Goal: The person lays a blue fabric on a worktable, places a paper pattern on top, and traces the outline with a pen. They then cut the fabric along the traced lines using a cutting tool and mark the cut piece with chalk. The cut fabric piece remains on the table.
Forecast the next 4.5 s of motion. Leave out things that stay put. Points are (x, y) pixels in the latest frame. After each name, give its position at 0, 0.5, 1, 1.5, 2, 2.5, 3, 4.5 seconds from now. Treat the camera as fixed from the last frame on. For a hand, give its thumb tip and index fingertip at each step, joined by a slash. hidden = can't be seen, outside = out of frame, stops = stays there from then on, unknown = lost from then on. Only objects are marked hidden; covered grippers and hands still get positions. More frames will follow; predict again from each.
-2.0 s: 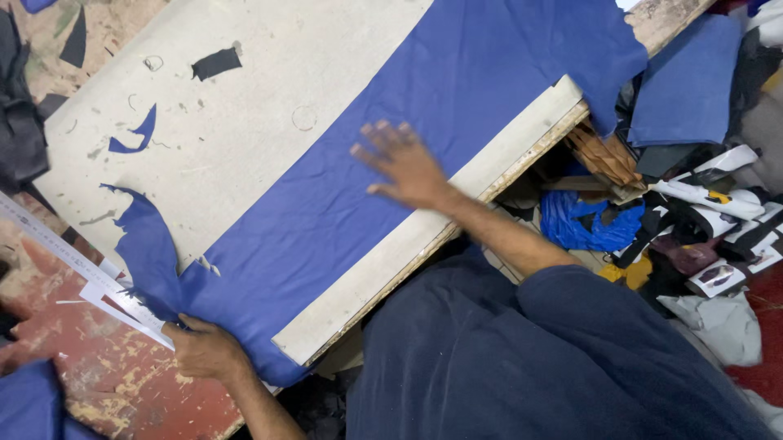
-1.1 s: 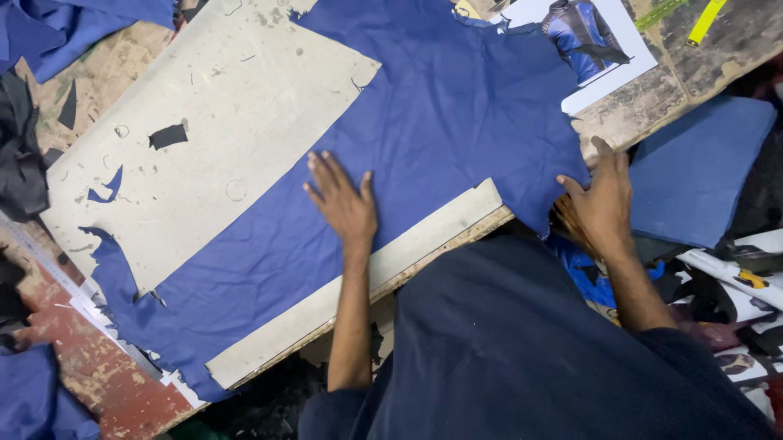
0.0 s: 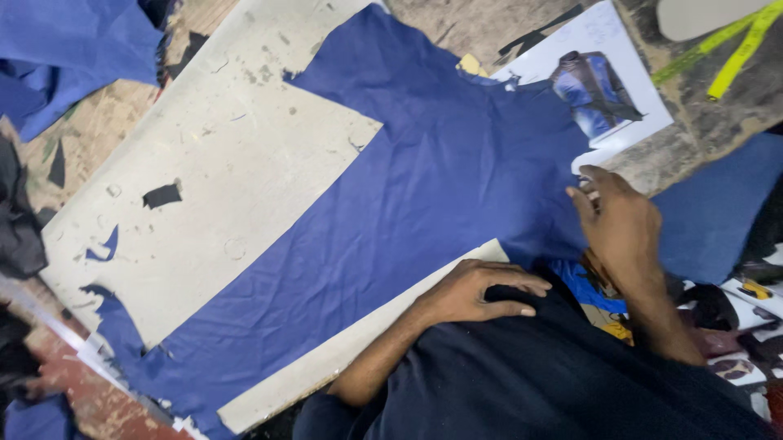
curved cardboard pattern strip: (712, 15) (712, 15) (712, 15) (712, 15) (712, 15) (712, 15) (712, 15) outside
left hand: (529, 314)/(549, 283) (536, 353)/(553, 333) (558, 362)/(575, 348) outside outside outside outside (465, 292)/(458, 308)
right hand: (570, 191)/(583, 168) (605, 187)/(622, 163) (603, 168)/(614, 163) (604, 175)/(614, 176) (605, 181)/(615, 182) (628, 167)/(637, 154) outside outside

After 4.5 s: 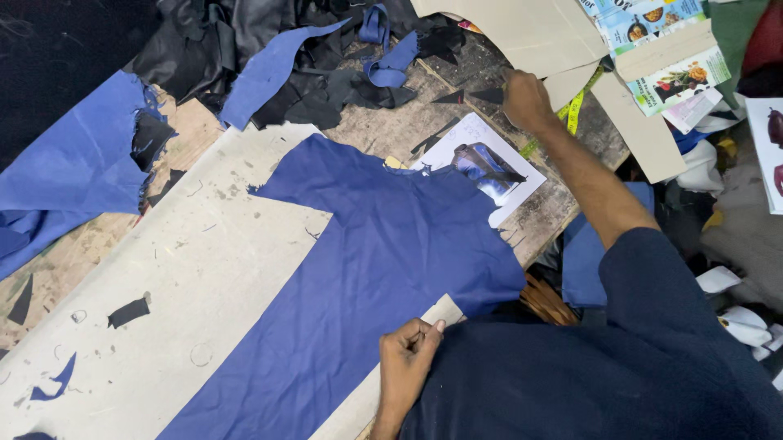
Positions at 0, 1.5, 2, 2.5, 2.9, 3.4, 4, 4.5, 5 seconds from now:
cream card pattern with a concave edge: hidden (345, 155) (331, 312) (317, 346) (259, 430) (306, 364) (276, 395) stops
pink printed card pattern: (691, 108) (691, 108) (691, 108) hidden hidden hidden outside outside outside
curved cardboard pattern strip: (570, 83) (529, 122) (529, 122) (529, 122) hidden hidden hidden hidden hidden
left hand: (435, 325)/(432, 344) (333, 220)/(286, 228) (293, 363)/(245, 364) (287, 399)/(231, 417) outside (264, 413)/(229, 424) outside outside outside
right hand: (511, 82)/(506, 63) (398, 122)/(392, 103) outside (394, 87)/(401, 72) (402, 195)/(402, 177) (416, 292)/(409, 268) outside/(240, 432) (260, 433)/(244, 406) outside/(234, 426)

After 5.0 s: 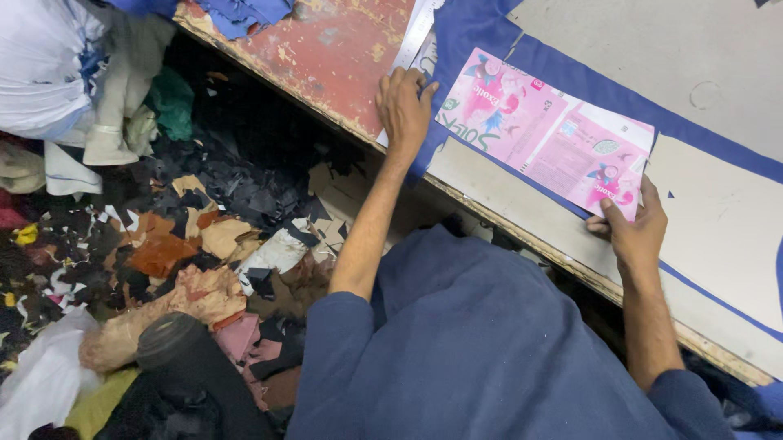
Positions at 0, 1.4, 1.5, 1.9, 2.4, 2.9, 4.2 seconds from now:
cream card pattern with a concave edge: (722, 226) (722, 226) (722, 226) (722, 226) (722, 226) (722, 226) (707, 221)
pink printed card pattern: (547, 134) (537, 136) (536, 136) (536, 137) stops
left hand: (436, 85)/(422, 83) (456, 147)/(451, 120) (457, 148)/(450, 122) (458, 146)/(450, 121) (457, 145)/(449, 126) (461, 151)/(453, 131) (610, 207)/(619, 166)
right hand: (605, 201)/(631, 172) (586, 204)/(612, 170) (586, 204)/(612, 169) (594, 215)/(621, 183) (603, 234)/(618, 222) (610, 237)/(621, 223) (694, 279)/(782, 268)

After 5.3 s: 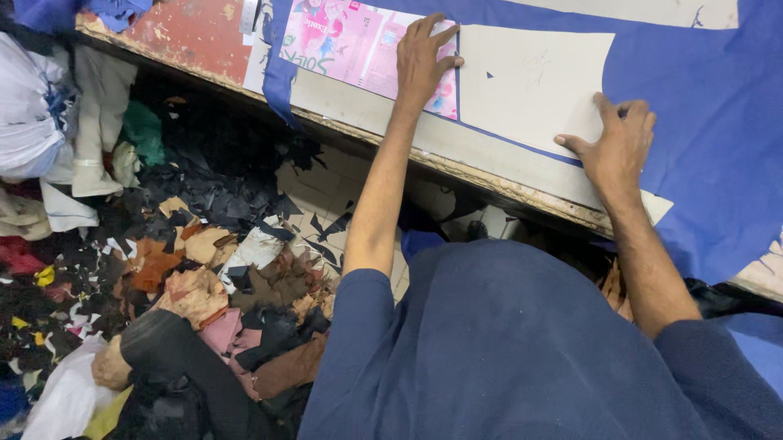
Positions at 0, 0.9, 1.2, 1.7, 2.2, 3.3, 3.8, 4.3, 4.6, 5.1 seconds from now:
cream card pattern with a concave edge: (535, 88) (539, 89) (537, 86) (542, 91) (546, 94) (546, 92) (554, 90) (593, 97) stops
left hand: (466, 59)/(463, 13) (469, 65)/(469, 21) (487, 55)/(470, 16) (484, 47)/(474, 14) (478, 55)/(472, 22) (477, 49)/outside (469, 60)/(486, 45) (477, 90)/(476, 51) (470, 89)/(478, 49) (532, 125)/(511, 48)
right hand: (556, 142)/(601, 103) (558, 143)/(599, 104) (559, 143)/(598, 103) (612, 171)/(630, 141) (621, 175)/(630, 158) (616, 173)/(629, 157) (620, 180)/(627, 163) (744, 209)/(782, 184) (759, 231)/outside (699, 191)/(713, 182)

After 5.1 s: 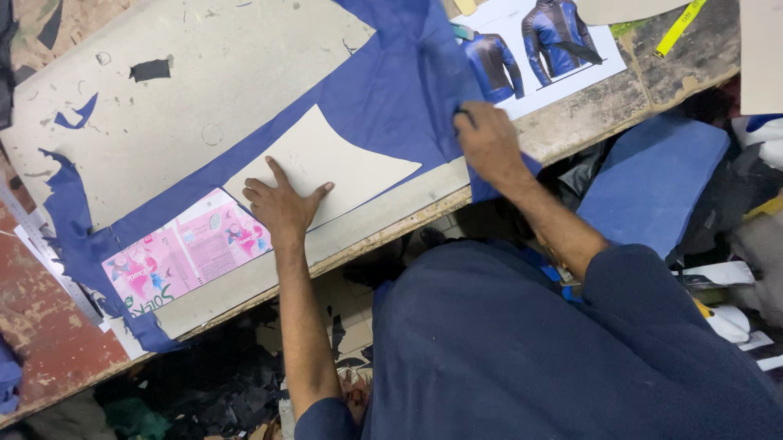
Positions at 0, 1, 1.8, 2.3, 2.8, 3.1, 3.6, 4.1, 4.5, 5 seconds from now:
large blue leather sheet: (365, 108) (359, 82) stops
teal-handled cutting knife: (462, 32) (486, 17) (353, 185) (379, 162) (459, 113) (421, 111) (342, 184) (131, 289) (134, 282) (228, 250)
left hand: (332, 188)/(266, 161) (339, 176)/(277, 143) (340, 166)/(281, 133) unknown
right hand: (462, 131)/(461, 120) (490, 18)/(477, 7) (358, 194)/(335, 198) (386, 164)/(366, 176) (473, 111)/(445, 124) (438, 113)/(420, 109) (353, 188)/(338, 179) (135, 294)/(112, 301) (133, 289)/(115, 297) (229, 259)/(208, 259)

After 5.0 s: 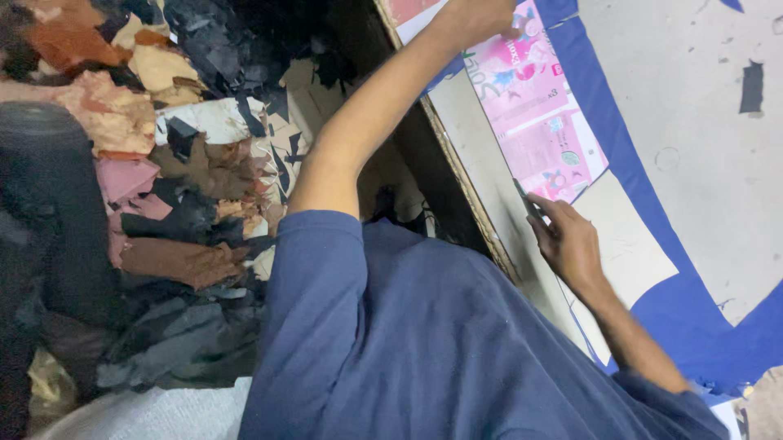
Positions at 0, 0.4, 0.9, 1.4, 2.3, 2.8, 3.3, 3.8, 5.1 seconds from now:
teal-handled cutting knife: (533, 208) (571, 293) (615, 359) (645, 389) (648, 305) (647, 304) (643, 300) (633, 302) (590, 413)
left hand: (523, 31)/(501, 12) (442, 56)/(428, 50) (522, 204)/(536, 186) (606, 302)/(639, 282) (592, 306)/(650, 280) (605, 293)/(658, 278) (609, 277)/(663, 285) (611, 277)/(669, 289) (619, 275)/(667, 280)
right hand: (532, 221)/(533, 196) (564, 307)/(575, 294) (606, 358)/(621, 351) (638, 395)/(648, 387) (637, 304)/(664, 300) (637, 304)/(663, 302) (633, 300)/(658, 298) (622, 301)/(647, 300) (585, 428)/(592, 407)

